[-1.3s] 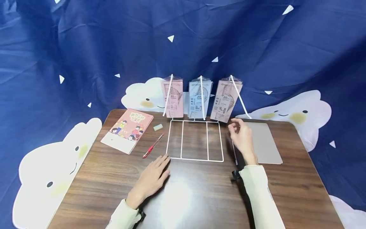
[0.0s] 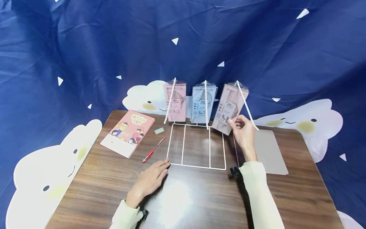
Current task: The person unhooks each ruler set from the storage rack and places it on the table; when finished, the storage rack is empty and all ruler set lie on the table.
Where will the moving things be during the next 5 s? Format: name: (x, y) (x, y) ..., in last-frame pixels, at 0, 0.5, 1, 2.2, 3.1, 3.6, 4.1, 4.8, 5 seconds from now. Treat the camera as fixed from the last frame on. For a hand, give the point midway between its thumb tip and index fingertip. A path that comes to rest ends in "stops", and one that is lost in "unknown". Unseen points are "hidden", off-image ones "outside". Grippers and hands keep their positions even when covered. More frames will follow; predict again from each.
pale pink ruler set packet: (229, 111) (231, 123) (234, 137) (245, 168) (241, 174) (223, 176) (220, 178) (220, 180) (219, 182)
right hand: (235, 121) (238, 135) (242, 149) (256, 185) (255, 192) (234, 187) (231, 186) (237, 177) (239, 167)

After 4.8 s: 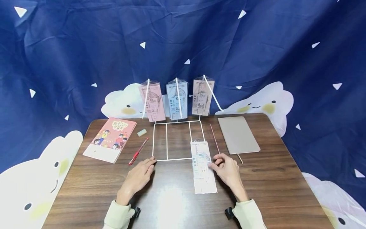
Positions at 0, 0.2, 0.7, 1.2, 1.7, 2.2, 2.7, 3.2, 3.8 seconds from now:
pale pink ruler set packet: (202, 97) (202, 97) (202, 97) (201, 97) (200, 98) (200, 104) (205, 112) (207, 121) (211, 131)
right hand: (216, 161) (216, 151) (211, 117) (212, 104) (209, 106) (212, 111) (217, 117) (219, 126) (224, 136)

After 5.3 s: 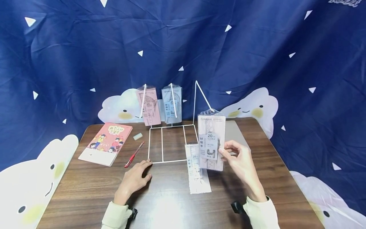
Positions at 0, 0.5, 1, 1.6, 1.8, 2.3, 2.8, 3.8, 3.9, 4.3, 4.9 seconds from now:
pale pink ruler set packet: (211, 142) (205, 149) (193, 151) (192, 154) (192, 153) (183, 151) stops
blue ruler set packet: (172, 105) (172, 105) (172, 105) (172, 105) (172, 105) (172, 105) (172, 105) (172, 109) (172, 110) (174, 117) (176, 131)
right hand: (224, 149) (217, 156) (207, 160) (206, 162) (206, 161) (205, 146) (186, 119) (182, 113) (183, 114) (185, 120) (188, 136)

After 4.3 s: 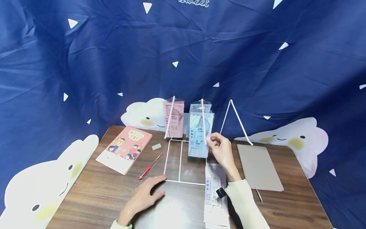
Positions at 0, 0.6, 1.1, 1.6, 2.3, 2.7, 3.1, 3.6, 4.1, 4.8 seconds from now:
blue ruler set packet: (200, 135) (202, 154) (204, 173) (203, 180) (217, 197) (217, 199) (217, 200) (215, 204) stops
blue ruler set packet: (200, 109) (200, 109) (200, 109) (200, 109) (200, 109) (200, 109) (200, 109) (200, 109) (200, 109) (199, 124)
right hand: (212, 140) (214, 160) (216, 179) (217, 186) (228, 199) (228, 199) (229, 199) (228, 173) (213, 133) (211, 121)

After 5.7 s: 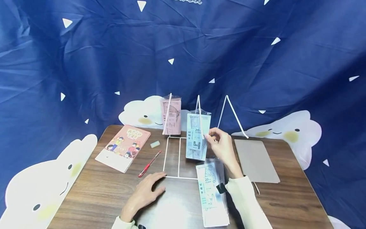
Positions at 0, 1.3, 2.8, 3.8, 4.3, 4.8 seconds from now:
blue ruler set packet: (198, 136) (204, 164) (210, 200) (207, 202) stops
right hand: (211, 135) (217, 163) (223, 193) (196, 141) (184, 124) (184, 119)

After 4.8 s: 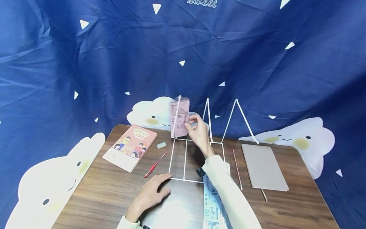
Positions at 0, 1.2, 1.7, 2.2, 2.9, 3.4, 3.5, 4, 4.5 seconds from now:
pink ruler set packet: (180, 118) (181, 125) (181, 133) (179, 144) (180, 158) (177, 168) (177, 170) (177, 177) (188, 182)
right hand: (192, 121) (192, 125) (193, 133) (192, 143) (193, 156) (192, 167) (192, 169) (193, 175) (203, 180)

